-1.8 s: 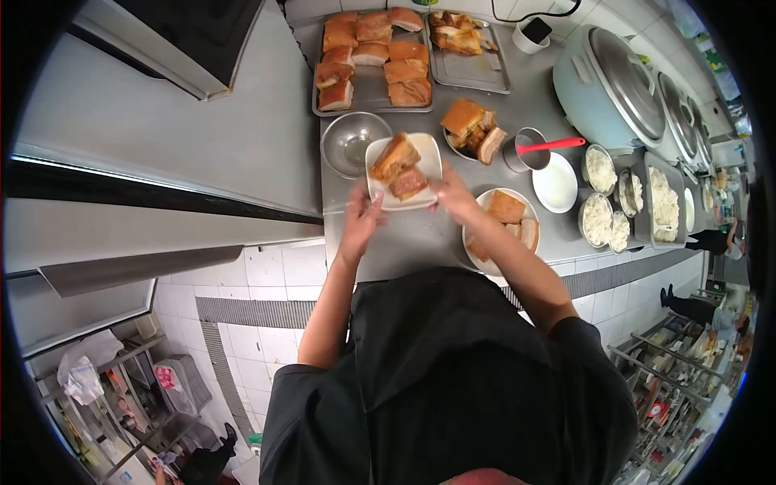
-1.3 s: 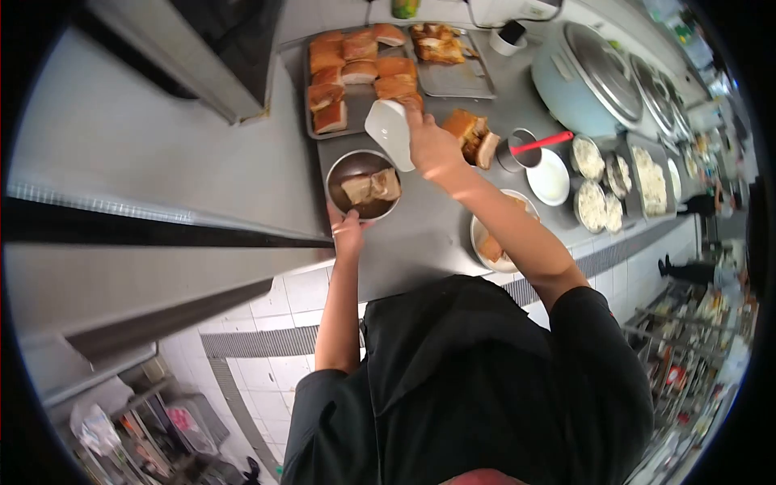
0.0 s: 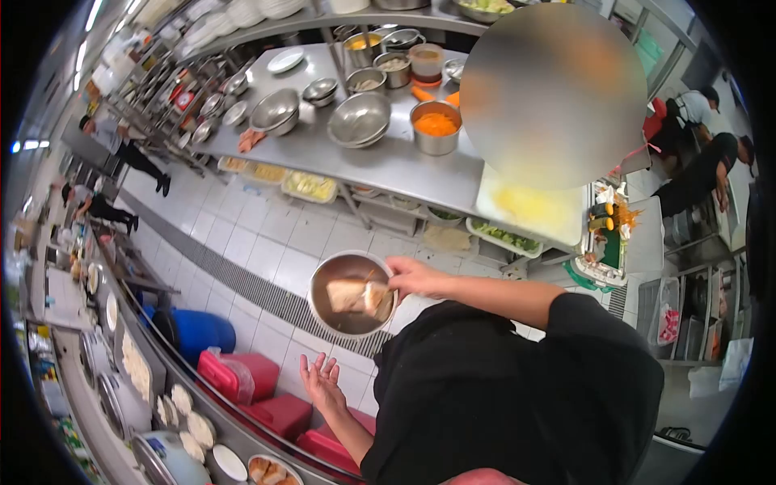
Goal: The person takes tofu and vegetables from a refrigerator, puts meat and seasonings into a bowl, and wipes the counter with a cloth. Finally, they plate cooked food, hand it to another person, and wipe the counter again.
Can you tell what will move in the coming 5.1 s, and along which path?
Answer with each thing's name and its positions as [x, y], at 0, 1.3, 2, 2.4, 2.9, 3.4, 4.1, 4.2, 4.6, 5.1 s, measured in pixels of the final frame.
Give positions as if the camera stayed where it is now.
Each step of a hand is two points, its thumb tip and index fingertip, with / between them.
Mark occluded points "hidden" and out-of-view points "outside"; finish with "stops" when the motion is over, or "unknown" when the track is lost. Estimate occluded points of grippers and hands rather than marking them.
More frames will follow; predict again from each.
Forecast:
shallow steel dish of raw meat: hidden hidden hidden hidden [397, 72] [235, 111] [234, 113] [240, 115] [208, 129] [204, 128]
small steel bowl: [235, 114] [235, 114] [235, 114] [235, 114] [235, 114] [235, 114] [235, 114] [234, 115] [202, 129] hidden
left hand: [308, 362]/[300, 353] [326, 320]/[320, 325] [329, 318]/[321, 322] [321, 313]/[313, 317] [279, 307]/[277, 307] [227, 254]/[225, 252] [208, 271]/[208, 271] [202, 257]/[202, 257] [183, 149]/[188, 151] [197, 136]/[195, 136]
right hand: [388, 280]/[384, 275] [512, 68]/[511, 66] [518, 87]/[521, 85] [519, 86]/[523, 84] [409, 90]/[406, 82] [241, 114]/[239, 112] [236, 112]/[246, 105] [237, 117]/[247, 116] [210, 125]/[219, 119] [240, 139]/[244, 134]

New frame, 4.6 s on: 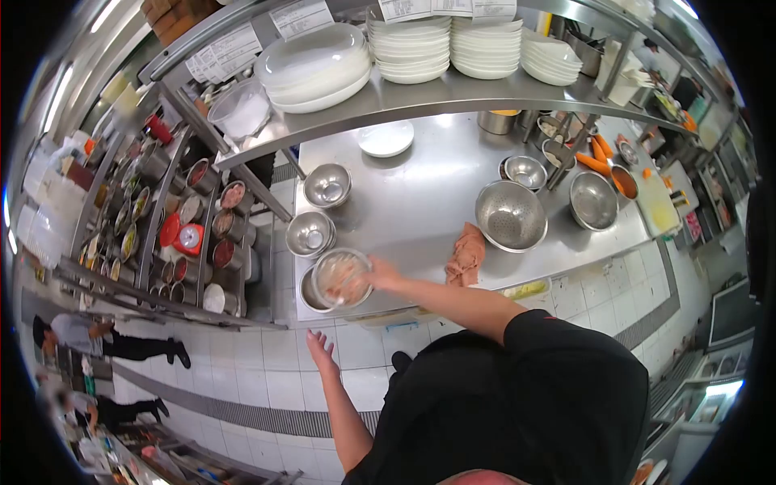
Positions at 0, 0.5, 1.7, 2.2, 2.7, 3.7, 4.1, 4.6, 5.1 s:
shallow steel dish of raw meat: [342, 278] [325, 278] [325, 278] [325, 278] [325, 278] hidden hidden hidden hidden
orange cloth: [466, 256] [469, 246] [364, 272] [433, 255] [448, 257] hidden hidden hidden hidden
left hand: [312, 331]/[307, 328] [316, 297]/[299, 297] [359, 268]/[362, 252] [346, 323]/[335, 311] [401, 307]/[398, 292] [660, 345]/[662, 338] [668, 326]/[668, 323] [720, 304]/[721, 304] [724, 278]/[724, 274]
right hand: [363, 271]/[366, 255] [455, 273]/[456, 263] [377, 285]/[366, 265] [435, 271]/[430, 262] [493, 300]/[488, 289] [571, 455]/[575, 454] [610, 423]/[613, 422] [627, 411]/[623, 415] [690, 370]/[689, 371]

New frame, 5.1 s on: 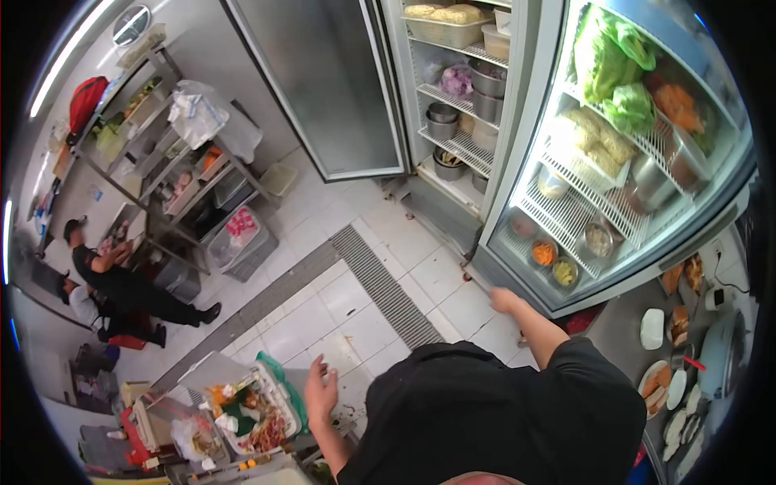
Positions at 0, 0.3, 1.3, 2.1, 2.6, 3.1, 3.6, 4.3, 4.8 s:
round plastic tub with beige contents: [496, 42] [496, 42] [483, 39] [456, 46] outside [460, 23] [471, 29] [443, 9] outside
white paper cup: [503, 21] [503, 21] [492, 17] [454, 5] outside [479, 0] [490, 9] outside outside
block of tofu: hidden hidden hidden hidden hidden outside outside outside [371, 6]
left hand: [334, 368]/[320, 353] [332, 298]/[326, 286] [364, 133]/[370, 124] [447, 11]/outside outside outside outside outside outside
right hand: [492, 301]/[491, 295] [434, 155]/[437, 142] [485, 53]/[480, 30] [461, 57]/[452, 37] outside [463, 35]/[456, 11] [474, 42]/[466, 17] [445, 22]/outside outside

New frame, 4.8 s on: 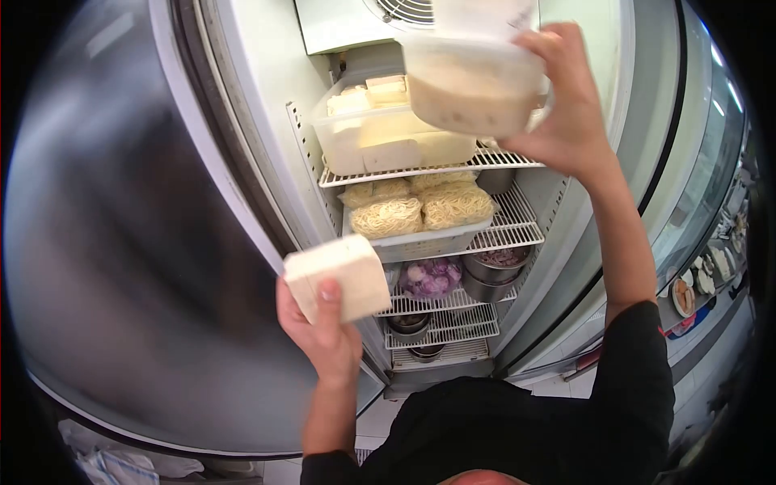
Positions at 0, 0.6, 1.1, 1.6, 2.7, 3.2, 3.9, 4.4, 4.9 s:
round plastic tub with beige contents: [473, 85] [390, 74] [396, 87] stops
white paper cup: [483, 17] [380, 25] hidden hidden hidden [427, 53] stops
block of tofu: [338, 279] [356, 369] [362, 382] [386, 381] hidden hidden hidden hidden hidden
steel pot of cut scallions: [495, 179] [495, 179] [495, 179] [495, 179] [495, 179] [495, 179] [498, 172] [522, 287] [403, 393]
left hand: [324, 275]/[311, 259] [348, 360]/[342, 354] [350, 372]/[355, 366] [382, 372]/[387, 366] [488, 477]/[483, 464] [545, 418]/[544, 396] [520, 170]/[496, 157] [531, 318]/[509, 310] [422, 414]/[397, 421]
right hand: [493, 105]/[511, 39] [428, 85]/[411, 26] [451, 89]/[438, 69] [539, 162]/[539, 129] unknown

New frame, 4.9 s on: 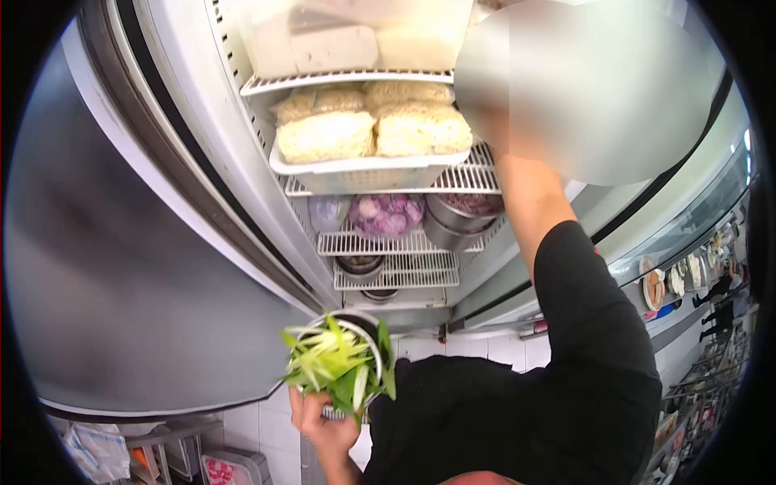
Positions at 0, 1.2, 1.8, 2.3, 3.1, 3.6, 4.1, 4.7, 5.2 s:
steel pot of cut scallions: [339, 361] [483, 102] stops
plastic bag of green beans: hidden [575, 286] [361, 362] [345, 388] [349, 435] [323, 400] [304, 384] [333, 363] [338, 388]
clear plastic tub with reddish-brown contents: hidden hidden [526, 8] outside [428, 286] hidden hidden hidden hidden
left hand: [361, 391]/[332, 396] [531, 239]/[512, 188] [343, 360]/[340, 339] [327, 387]/[319, 374] [333, 435]/[320, 425] [312, 398]/[300, 387] [295, 379]/[283, 365] [327, 355]/[314, 338] [329, 382]/[319, 365]
right hand: [461, 46]/[471, 35] [579, 311]/[599, 302] [538, 31]/outside [511, 11]/outside [429, 328]/[456, 278] [329, 177]/[340, 153] [344, 156]/[354, 138] [441, 232]/[464, 213] [456, 253]/[513, 234]

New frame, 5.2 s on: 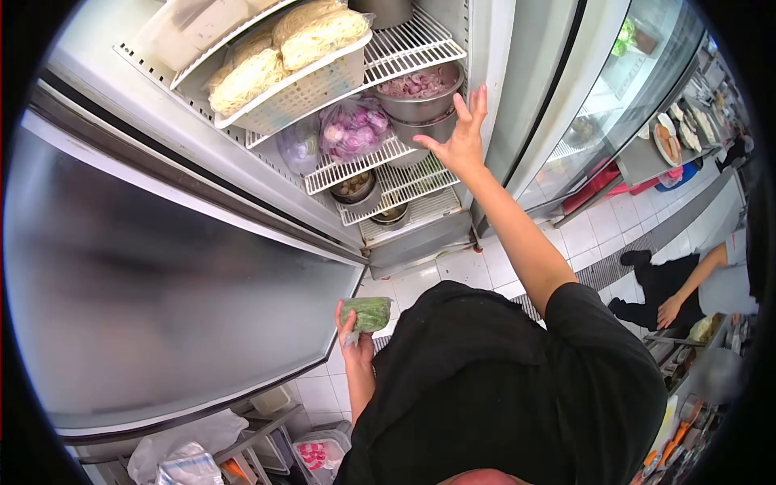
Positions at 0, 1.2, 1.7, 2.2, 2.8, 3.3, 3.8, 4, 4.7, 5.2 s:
plastic bag of green beans: [365, 314] [437, 261] [480, 263] [548, 262] [653, 322] [698, 326] [734, 304] [738, 302] hidden hidden
steel refrigerator door: [158, 291] [158, 291] [160, 299] [307, 256] hidden hidden hidden hidden hidden hidden
left hand: [353, 310]/[342, 298] [411, 281]/[378, 247] [225, 412]/[225, 403] [355, 315]/[339, 303] [650, 327]/[657, 308] [699, 328]/[701, 324] [734, 300]/[734, 303] [738, 297]/[738, 299] unknown
right hand: [417, 135]/[457, 91] [443, 259]/[426, 238] [491, 241]/[475, 231] [568, 244]/[560, 247] [662, 313]/[654, 316] [700, 329]/[697, 328] [734, 308]/[733, 312] [740, 301]/[739, 304] unknown

